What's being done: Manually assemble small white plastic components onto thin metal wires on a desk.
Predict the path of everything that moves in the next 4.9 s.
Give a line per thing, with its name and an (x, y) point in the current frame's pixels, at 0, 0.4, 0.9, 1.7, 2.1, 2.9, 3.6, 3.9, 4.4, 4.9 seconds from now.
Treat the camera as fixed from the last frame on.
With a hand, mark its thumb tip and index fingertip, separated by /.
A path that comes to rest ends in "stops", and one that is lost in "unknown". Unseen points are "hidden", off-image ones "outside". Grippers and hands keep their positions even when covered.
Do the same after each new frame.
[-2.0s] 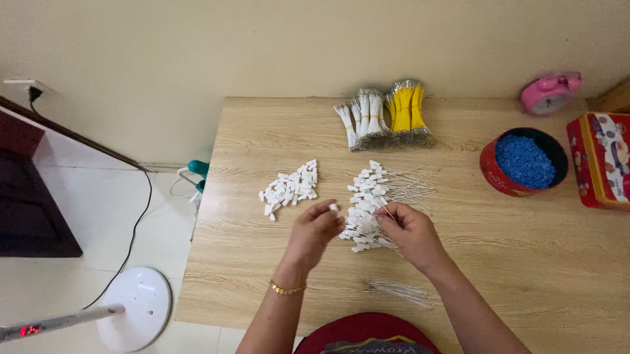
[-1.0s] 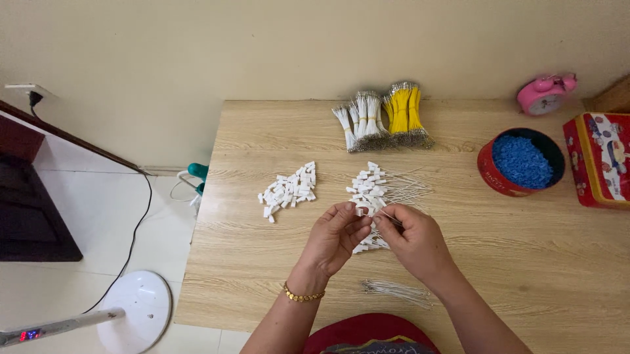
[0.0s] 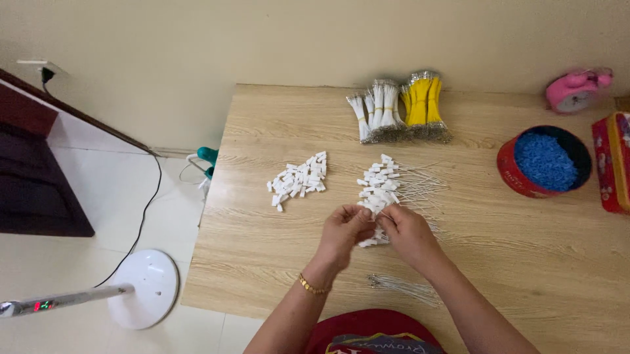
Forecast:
small bunch of thin white wires: (402, 287) (402, 287) (402, 287) (402, 287) (402, 287) (402, 287) (398, 284) (397, 271) (401, 257) (409, 258)
small white plastic connector: (280, 207) (280, 210) (331, 217) (378, 210) (381, 212) (384, 206) (361, 222) hidden hidden hidden
left hand: (368, 209)/(362, 213) (290, 210)/(277, 215) (333, 222)/(326, 214) (371, 213)/(373, 200) (373, 215)/(375, 204) (381, 208)/(380, 199) (360, 228)/(355, 215) (339, 250)/(335, 238) (340, 239)/(348, 231) (309, 214)/(308, 209)
right hand: (385, 222)/(383, 224) (396, 214)/(387, 208) (395, 218)/(392, 212) (398, 221)/(396, 213) (399, 221)/(394, 215) (399, 213)/(399, 211) (395, 282)/(399, 281) (394, 276)/(400, 281) (403, 266)/(401, 269) (402, 253)/(398, 261)

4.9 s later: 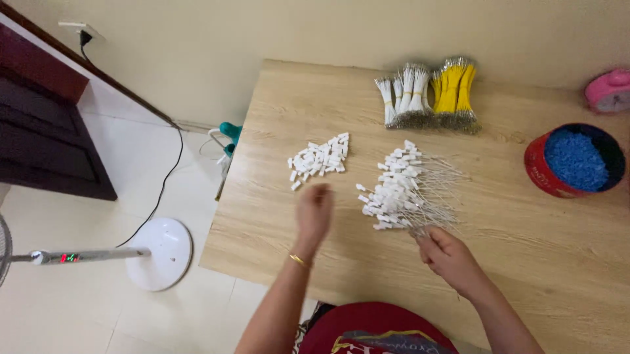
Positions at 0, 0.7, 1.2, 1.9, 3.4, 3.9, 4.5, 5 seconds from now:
small bunch of thin white wires: (429, 244) (440, 232) (451, 221) (452, 225) (425, 217) (436, 224) stops
small white plastic connector: (295, 185) (304, 178) (401, 210) (402, 212) hidden hidden hidden hidden
handful of white plastic connectors: hidden hidden hidden (342, 164) (328, 166) (325, 179) (322, 197) (322, 196)
left hand: (329, 193)/(327, 189) (312, 185)/(308, 183) (398, 209)/(401, 203) (390, 206)/(394, 204) (333, 173)/(330, 160) (344, 194)/(341, 176) (347, 200)/(340, 202) (345, 207)/(341, 197)
right hand: (421, 239)/(416, 247) (430, 214)/(423, 219) (424, 222)/(425, 225) (427, 221)/(428, 226) (411, 225)/(410, 221) (430, 226)/(431, 231) (422, 231)/(418, 231) (420, 232)/(416, 231)

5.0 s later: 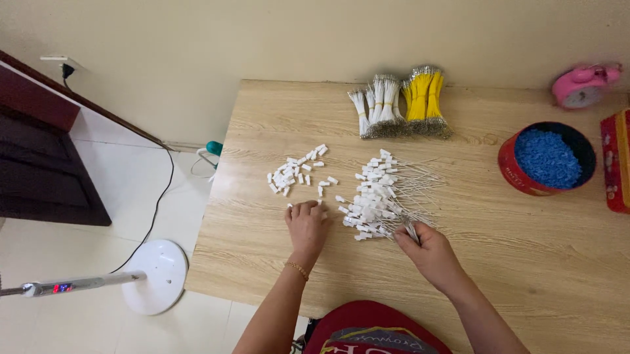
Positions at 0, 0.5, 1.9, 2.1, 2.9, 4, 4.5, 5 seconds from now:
small bunch of thin white wires: (412, 232) (416, 218) (411, 224) (412, 224) (402, 228) (421, 216) (429, 207) (413, 208)
small white plastic connector: (333, 180) (333, 180) (333, 180) (333, 180) (333, 180) (335, 180) (360, 175) (376, 200)
left hand: (329, 220)/(324, 210) (378, 221)/(378, 199) (371, 222)/(377, 215) (367, 219)/(376, 214) (372, 222)/(376, 221) (332, 187)/(335, 177) (357, 184)/(358, 174) (367, 199)/(381, 193)
right hand: (399, 239)/(396, 238) (397, 227)/(397, 224) (403, 235)/(403, 228) (405, 235)/(403, 224) (398, 238)/(394, 229) (411, 218)/(405, 215) (411, 210)/(408, 206) (397, 214)/(397, 215)

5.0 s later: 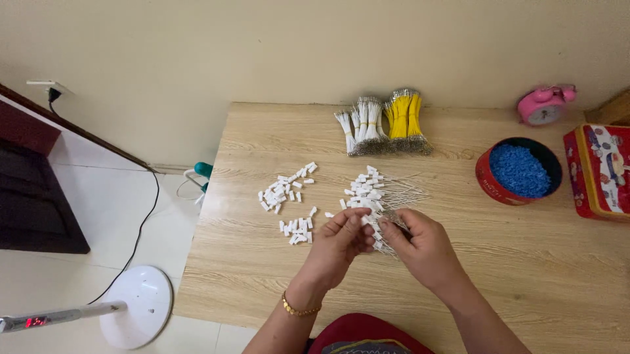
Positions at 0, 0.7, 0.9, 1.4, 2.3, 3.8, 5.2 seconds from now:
small bunch of thin white wires: (398, 222) (404, 224) (397, 225) (397, 225) (385, 241) (392, 227) (384, 233)
small white plastic connector: (362, 215) (355, 213) (356, 213) (364, 218) (369, 242) hidden hidden
left hand: (354, 214)/(367, 209) (353, 217)/(362, 206) (350, 213)/(357, 202) (357, 221)/(363, 210) (364, 243)/(370, 239) (356, 231)/(357, 221) (358, 233)/(363, 228)
right hand: (383, 228)/(383, 229) (388, 229)/(387, 228) (383, 233)/(382, 233) (384, 234)/(386, 234) (382, 247)/(388, 255) (375, 233)/(374, 229) (376, 240)/(382, 246)

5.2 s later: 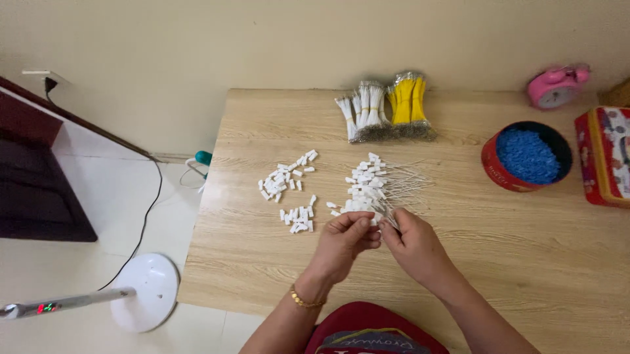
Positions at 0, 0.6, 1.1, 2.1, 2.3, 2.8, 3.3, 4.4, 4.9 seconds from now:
small bunch of thin white wires: (392, 220) (400, 218) (407, 210) (401, 213) (396, 211) (388, 219) (393, 220) (385, 219) (399, 209)
small white plastic connector: (313, 200) (342, 198) (368, 196) (373, 207) (371, 209) (368, 211) (370, 211) hidden hidden
left hand: (366, 220)/(371, 215) (316, 205)/(310, 205) (362, 193)/(361, 187) (363, 206)/(361, 201) (360, 206)/(358, 203) (360, 209)/(357, 205) (362, 210)/(361, 207) (341, 214)/(333, 203) (314, 215)/(308, 211)
right hand: (384, 227)/(390, 233) (397, 218)/(396, 228) (393, 216)/(389, 207) (383, 217)/(389, 212) (388, 220)/(387, 219) (383, 226)/(383, 217) (382, 224)/(385, 216) (382, 225)/(380, 223) (394, 211)/(391, 207)

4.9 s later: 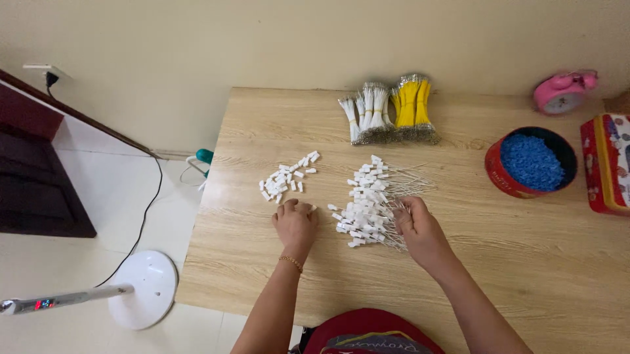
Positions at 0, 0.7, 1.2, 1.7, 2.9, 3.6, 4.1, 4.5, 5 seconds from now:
small bunch of thin white wires: (403, 208) (402, 218) (410, 215) (404, 217) (405, 218) (391, 219) (389, 225) (391, 219) (402, 214)
small white plastic connector: (313, 207) (376, 211) (372, 207) (368, 208) (367, 209) (366, 213) (372, 219) hidden hidden
small white plastic connector: hidden (311, 229) (311, 229) (311, 229) (311, 229) (311, 229) (311, 229) (311, 229) (356, 209)
left hand: (315, 213)/(309, 208) (371, 208)/(374, 206) (366, 205)/(373, 197) (357, 203)/(361, 197) (355, 203)/(361, 200) (358, 202)/(359, 213) (365, 210)/(363, 219) (318, 231)/(308, 230) (360, 212)/(355, 202)
right hand: (398, 211)/(395, 206) (390, 225)/(388, 220) (392, 220)/(391, 214) (385, 222)/(387, 222) (388, 224)/(389, 220) (386, 228)/(380, 226) (383, 231)/(382, 235) (391, 222)/(388, 224) (390, 218)/(386, 220)

